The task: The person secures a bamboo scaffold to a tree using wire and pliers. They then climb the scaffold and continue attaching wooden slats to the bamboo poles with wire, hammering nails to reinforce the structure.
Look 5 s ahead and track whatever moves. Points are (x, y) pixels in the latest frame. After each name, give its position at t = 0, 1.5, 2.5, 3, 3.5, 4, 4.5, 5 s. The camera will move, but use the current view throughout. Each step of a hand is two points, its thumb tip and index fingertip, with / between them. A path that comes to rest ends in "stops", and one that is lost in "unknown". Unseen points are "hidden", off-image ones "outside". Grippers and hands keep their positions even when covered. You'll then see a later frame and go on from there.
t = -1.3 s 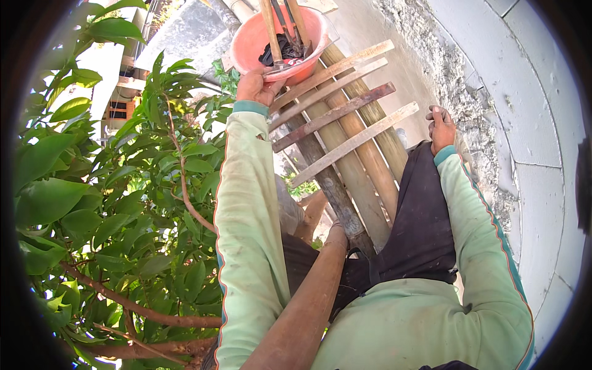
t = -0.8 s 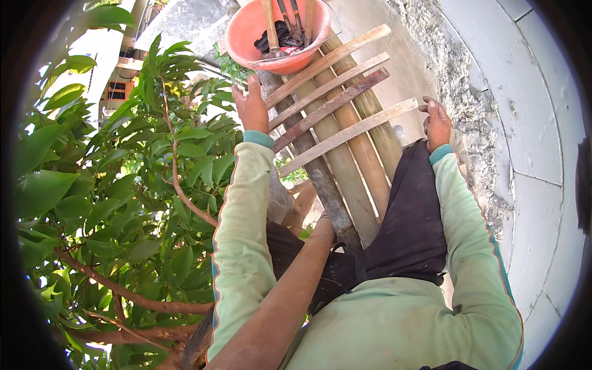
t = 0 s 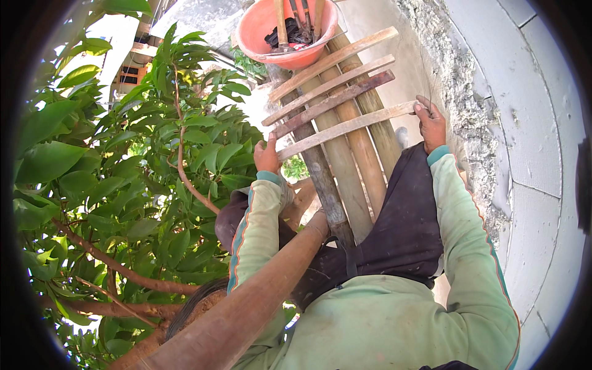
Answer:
pale wooden slat: (347, 128) (349, 141) (355, 153) (350, 160) (349, 159) (352, 168) (357, 166) (356, 165)
dark reddish wooden slat: (333, 102) (341, 124) (352, 141) (348, 149) (349, 147) (348, 156) stops
thin piece of tie wire: (426, 79) (399, 69) (395, 94) hidden hidden hidden hidden hidden
left hand: (273, 135)/(268, 140) (285, 148)/(278, 144) (300, 160)/(286, 154) (304, 166)/(292, 161) (304, 168)/(289, 158) (311, 179)/(301, 171) (318, 180)/(306, 168) (317, 177)/(302, 167)
right hand: (416, 105)/(416, 98) (405, 100)/(405, 93) (410, 122)/(413, 113) (372, 161)/(366, 136) (368, 154)/(366, 146) (373, 159)/(362, 145) (379, 158)/(368, 144) (378, 160)/(368, 143)

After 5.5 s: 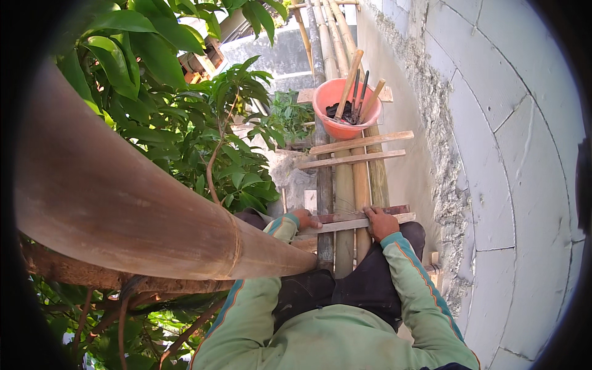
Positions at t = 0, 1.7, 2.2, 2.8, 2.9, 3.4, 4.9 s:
pale wooden slat: (354, 225) (350, 205) (352, 206) (352, 207) (352, 205) (347, 188) (355, 167)
dark reddish wooden slat: (354, 216) (347, 197) (349, 198) (402, 190) (402, 189) (397, 167) (356, 175)
pair of light wooden slats: (357, 151) (357, 152) (355, 161) (364, 198) (363, 197) (362, 178) (356, 204)
left hand: (320, 227)/(309, 218) (312, 206)/(306, 200) (309, 203)/(306, 201) (311, 203)/(307, 199) (311, 202)/(309, 198) (305, 196)/(303, 189) (297, 189)/(304, 196)
right hand: (372, 226)/(367, 209) (370, 160)/(366, 140) (373, 163)/(370, 156) (383, 204)/(381, 190) (383, 201)/(379, 190) (377, 184)/(377, 170) (371, 204)/(367, 197)

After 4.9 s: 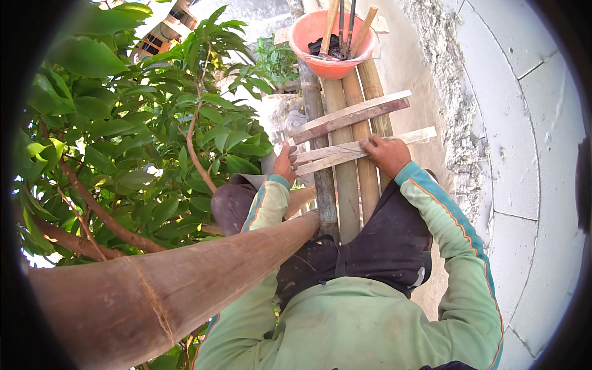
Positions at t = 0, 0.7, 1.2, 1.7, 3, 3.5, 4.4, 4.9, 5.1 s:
pair of light wooden slats: (356, 151) (362, 152) (368, 150) (368, 150) (356, 159) (360, 156) (374, 141) (191, 110) (179, 144)
thin piece of tie wire: (347, 148) (356, 155) (448, 165) hidden hidden hidden hidden hidden hidden
left hand: (286, 142)/(295, 147) (294, 147)/(295, 150) (230, 150)/(251, 133) (105, 309)/(101, 190) (175, 300)/(98, 233) (207, 338)/(111, 252) (346, 330)/(339, 341) (344, 324)/(339, 340) (344, 324)/(339, 340)
right hand: (374, 151)/(368, 143) (375, 171)/(378, 155) (450, 197)/(449, 191) (445, 234)/(440, 228) (380, 166)/(370, 144) (379, 162)/(370, 139) (352, 117)/(341, 100) (190, 135)/(181, 117) (159, 180)/(150, 161)

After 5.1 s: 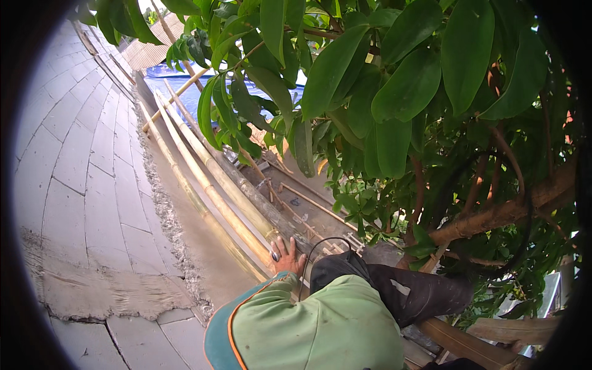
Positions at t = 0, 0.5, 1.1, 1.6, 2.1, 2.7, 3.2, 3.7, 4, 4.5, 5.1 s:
pair of light wooden slats: (513, 330) (514, 332) (515, 337) (504, 335) (498, 333) (507, 323) (500, 336) (493, 351) (500, 342) (496, 335) (498, 345)
left hand: (304, 256)/(291, 238) (302, 252)/(289, 232) (310, 247)/(321, 226) (310, 242)/(323, 224) (309, 239)/(322, 224) (306, 250)/(317, 236) (309, 269)/(319, 252) (315, 272)/(321, 254) stops
right hand: (520, 308)/(528, 295) (521, 338)/(531, 317) (519, 345)/(526, 325) (517, 342)/(523, 321) (518, 339)/(522, 317) (512, 336)/(507, 314) (504, 344)/(501, 326) (509, 341)/(506, 328) (511, 340)/(508, 324) (512, 332)/(503, 318) (514, 338)/(512, 322)

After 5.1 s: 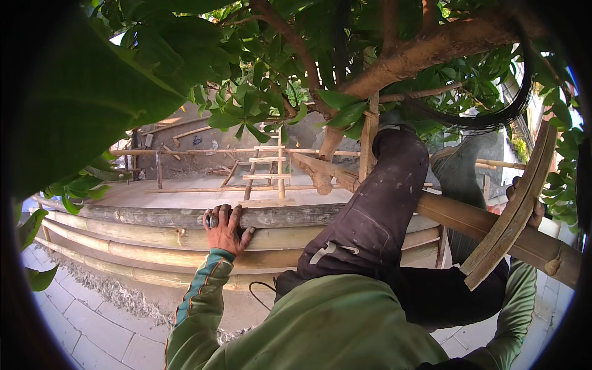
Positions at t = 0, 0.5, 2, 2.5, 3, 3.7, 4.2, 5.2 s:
pair of light wooden slats: (520, 208) (516, 176) (407, 228) (266, 216) (260, 243) (257, 255) (252, 246) (252, 246)
long yellowish bamboo pole: (148, 276) (148, 276) (148, 276) (148, 276) (148, 276) (148, 276) (156, 290) (162, 286)
left hand: (252, 230)/(238, 207) (249, 221)/(226, 203) (367, 256)/(368, 214) (254, 265)/(226, 245) (261, 274)/(233, 266) (243, 293)/(237, 292) (235, 266)/(239, 271) (235, 267)/(235, 272)
right hand: (536, 201)/(522, 174) (508, 168)/(499, 150) (428, 220)/(419, 197) (543, 173)/(531, 161) (493, 199)/(488, 201) (502, 155)/(494, 154) (528, 173)/(522, 172) (546, 185)/(543, 183)

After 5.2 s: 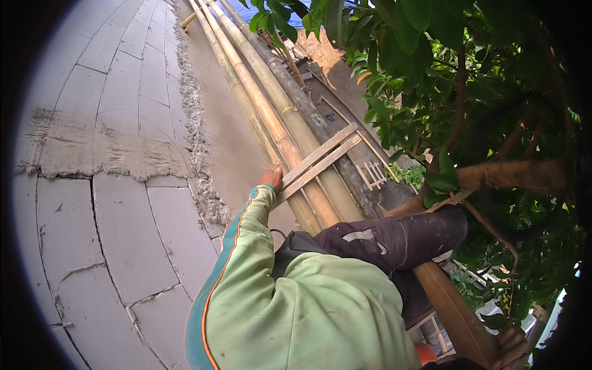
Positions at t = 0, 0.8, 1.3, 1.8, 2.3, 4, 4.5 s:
pair of light wooden slats: (320, 161) (327, 153) (332, 149) (324, 156) stops
long yellowish bamboo pole: (245, 106) (247, 99) (249, 93) stops
left hand: (281, 168)/(272, 172) (323, 158)/(319, 146) (312, 179)/(311, 154) (311, 180)/(317, 162) (310, 170)/(305, 152) (308, 162)/(304, 147) (303, 165)/(300, 153)
right hand: (520, 334)/(519, 330) outside/(503, 355) outside/(493, 369) outside/(506, 368) (502, 369)/(503, 365) (396, 182)/(397, 170) (399, 178)/(402, 169)

